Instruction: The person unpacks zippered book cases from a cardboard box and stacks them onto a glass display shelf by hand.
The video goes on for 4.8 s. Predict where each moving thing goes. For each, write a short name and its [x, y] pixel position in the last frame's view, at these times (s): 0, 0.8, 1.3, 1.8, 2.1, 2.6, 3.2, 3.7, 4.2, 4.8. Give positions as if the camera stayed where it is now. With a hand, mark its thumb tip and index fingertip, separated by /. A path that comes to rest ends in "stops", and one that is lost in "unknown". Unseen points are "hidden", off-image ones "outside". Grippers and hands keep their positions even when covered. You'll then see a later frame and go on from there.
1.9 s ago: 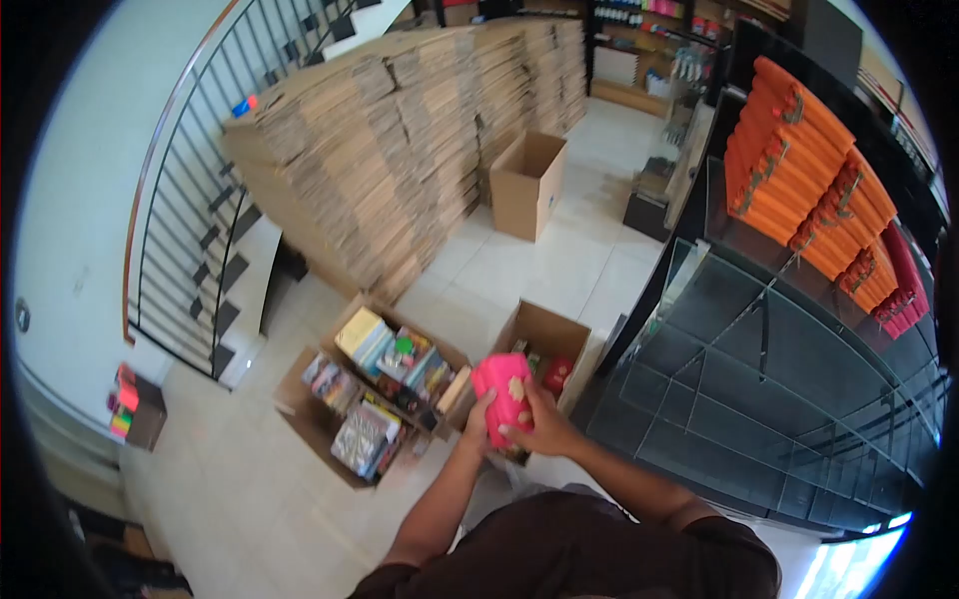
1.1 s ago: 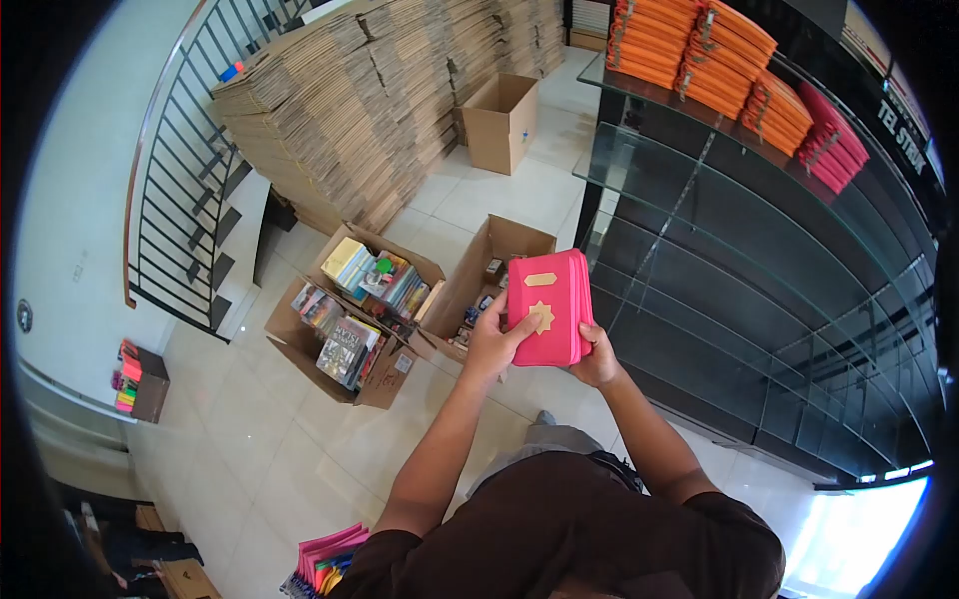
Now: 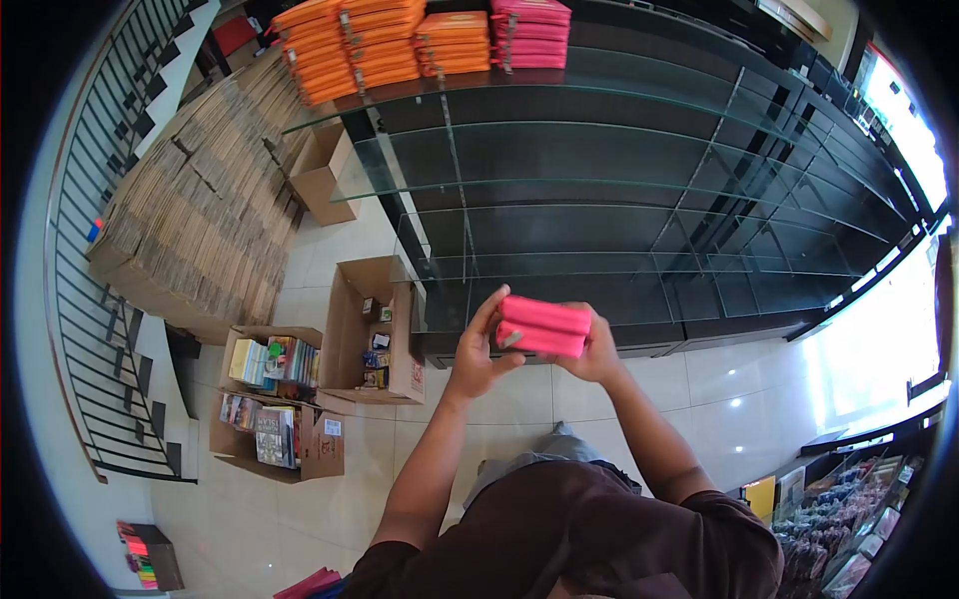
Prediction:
pink zippered book case with gold emblem: [545, 314] [644, 265] [626, 251] [646, 221] [634, 209] [570, 271] [564, 287] [598, 236] [648, 44] [621, 46]
pink zippered book case with gold emblem: [539, 340] [581, 282] [561, 257] [537, 257] [540, 261] [519, 290] [510, 297] [498, 307] [504, 334] [508, 338]
left hand: [523, 363]/[500, 292] [600, 300]/[589, 270] [568, 267]/[565, 251] [516, 251]/[522, 243] [517, 252]/[529, 246] [531, 293]/[533, 281] [532, 306]/[524, 293] [489, 310]/[486, 297] [493, 340]/[491, 326] [499, 344]/[496, 328]
right hand: [546, 348]/[552, 312] [639, 284]/[639, 258] [606, 287]/[597, 269] [633, 261]/[635, 238] [617, 257]/[633, 242] [588, 296]/[577, 297] [570, 319]/[568, 310] [606, 272]/[596, 257] [658, 57]/[659, 47] [608, 77]/[617, 48]

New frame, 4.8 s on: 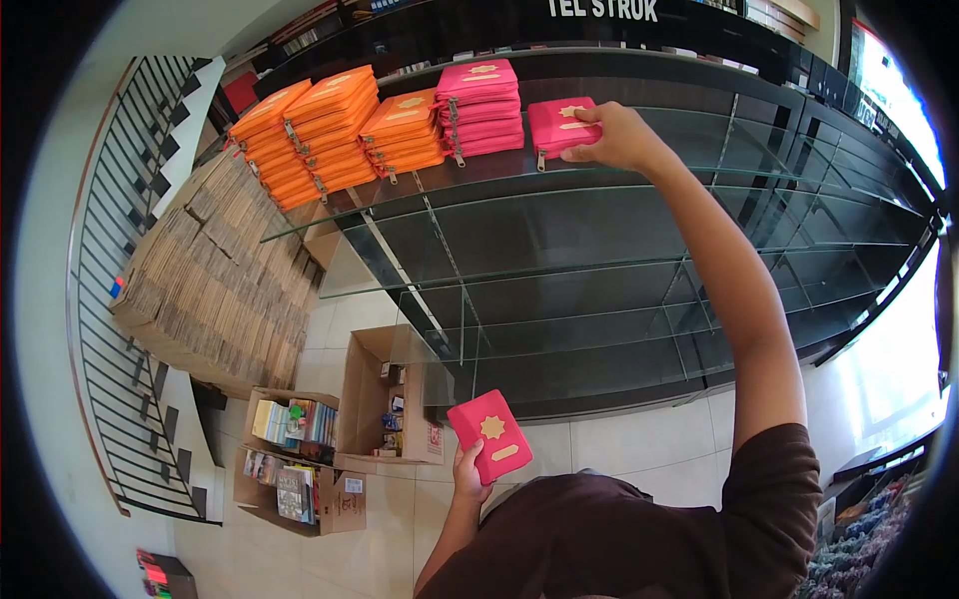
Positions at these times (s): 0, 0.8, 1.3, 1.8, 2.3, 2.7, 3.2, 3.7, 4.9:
pink zippered book case with gold emblem: [490, 434] [497, 441] [506, 414] [562, 346] [578, 103] [562, 100] [556, 104] [554, 106] [569, 111]
left hand: [479, 442]/[479, 424] [488, 447]/[485, 430] [491, 421]/[493, 403] [497, 399]/[507, 367] [497, 424]/[493, 394] [474, 429]/[468, 402] [471, 433]/[463, 408] [484, 432]/[475, 407] [472, 504]/[475, 508]
right hand: [569, 155]/[580, 112] [555, 146]/[568, 113] [564, 322]/[576, 298] [610, 359]/[593, 342] [609, 95]/[598, 107] [586, 86]/[577, 97] [571, 95]/[587, 117] [566, 130]/[568, 93] [463, 510]/[457, 503]

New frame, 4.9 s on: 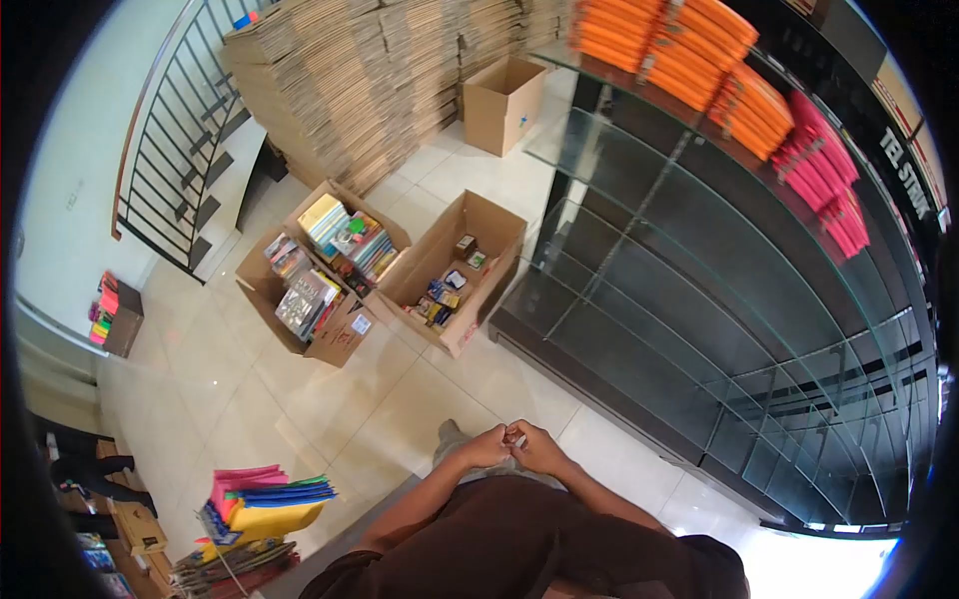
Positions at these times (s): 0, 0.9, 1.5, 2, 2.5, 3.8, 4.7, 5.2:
pink zippered book case with gold emblem: hidden [498, 269] [498, 269] [499, 265] [502, 268] [394, 248] [603, 414] [670, 440]
pink zippered book case with gold emblem: hidden hidden hidden hidden hidden [381, 274] [579, 342] [665, 391]
left hand: [512, 441]/[509, 445] [418, 334]/[419, 339] [419, 326]/[417, 327] [422, 327]/[419, 330] [423, 327]/[421, 330] [383, 232]/[402, 243] [589, 305]/[600, 325] [674, 399]/[676, 403]
right hand: [509, 446]/[507, 435] [435, 322]/[438, 319] [470, 274]/[470, 273] [487, 273]/[485, 273] [489, 275]/[488, 275] [391, 230]/[408, 230] [621, 423]/[634, 416] [694, 455]/[700, 444]

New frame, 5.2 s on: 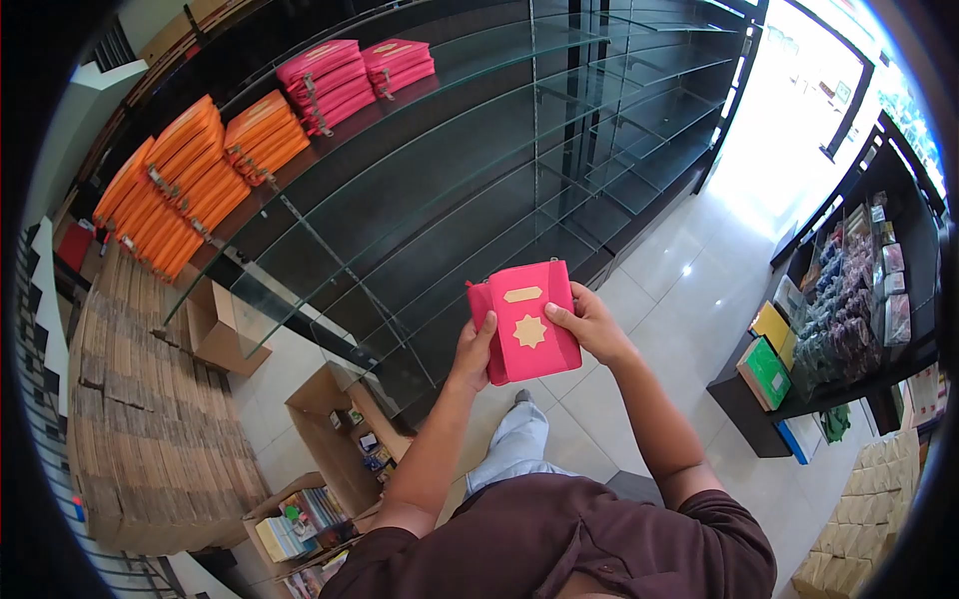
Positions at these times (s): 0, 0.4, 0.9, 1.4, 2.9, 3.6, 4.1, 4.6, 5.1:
pink zippered book case with gold emblem: [533, 320] [526, 236] [557, 184] [576, 171] [430, 9] [408, 29] [394, 33] [404, 28] [404, 28]
pink zippered book case with gold emblem: [481, 316] [496, 250] [567, 211] hidden [483, 294] [487, 313] [492, 304] [485, 289] [473, 192]
left hand: [488, 312]/[501, 303] [523, 250]/[518, 234] [561, 210]/[550, 178] [548, 191]/[529, 178] [470, 310]/[464, 297] [471, 331]/[467, 318] [476, 323]/[474, 310] [465, 305]/[464, 292] [486, 199]/[463, 190]
right hand: [548, 306]/[545, 291] [534, 233]/[547, 217] [593, 189]/[574, 196] [589, 172]/[563, 172] outside/[440, 9] [421, 37]/[410, 31] [411, 47]/[404, 35] [434, 33]/[437, 4] [532, 201]/[514, 182]

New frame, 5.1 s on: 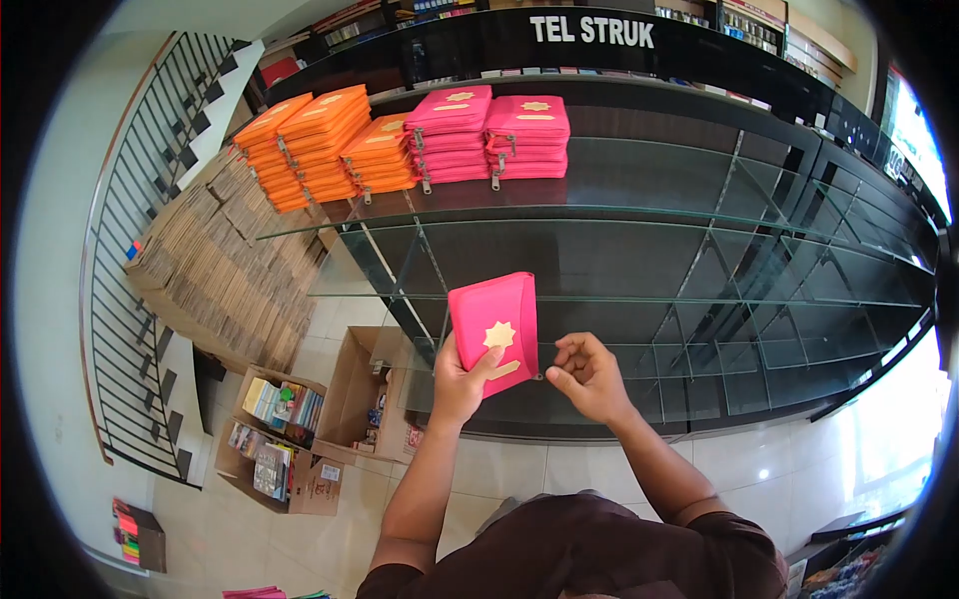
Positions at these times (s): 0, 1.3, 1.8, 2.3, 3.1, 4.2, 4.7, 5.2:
pink zippered book case with gold emblem: [494, 332] [537, 352] [559, 113] [546, 108] [526, 104] stops
left hand: [498, 348]/[490, 323] [499, 375]/[512, 350] [492, 425]/[487, 406] [472, 439]/[472, 430] [482, 437]/[484, 432] [413, 438]/[396, 419] unknown
right hand: [548, 375]/[555, 343] [572, 359]/[560, 324] [592, 103]/[577, 98] [550, 112]/[555, 115] [522, 118]/[538, 105] [573, 155]/[604, 113] unknown

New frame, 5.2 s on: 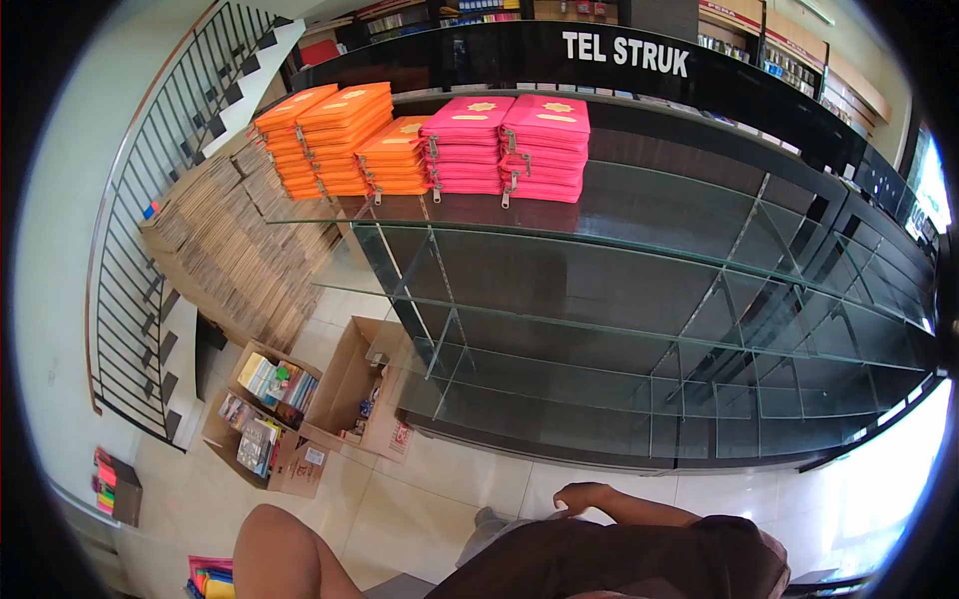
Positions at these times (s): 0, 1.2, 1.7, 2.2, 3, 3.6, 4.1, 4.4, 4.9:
right hand: [560, 519]/[557, 506] [441, 501]/[442, 492] [472, 484]/[482, 484] [376, 429]/[384, 430] [325, 403]/[328, 404] [385, 392]/[388, 396] [410, 378]/[414, 383] [410, 373]/[416, 378] [399, 378]/[400, 381]

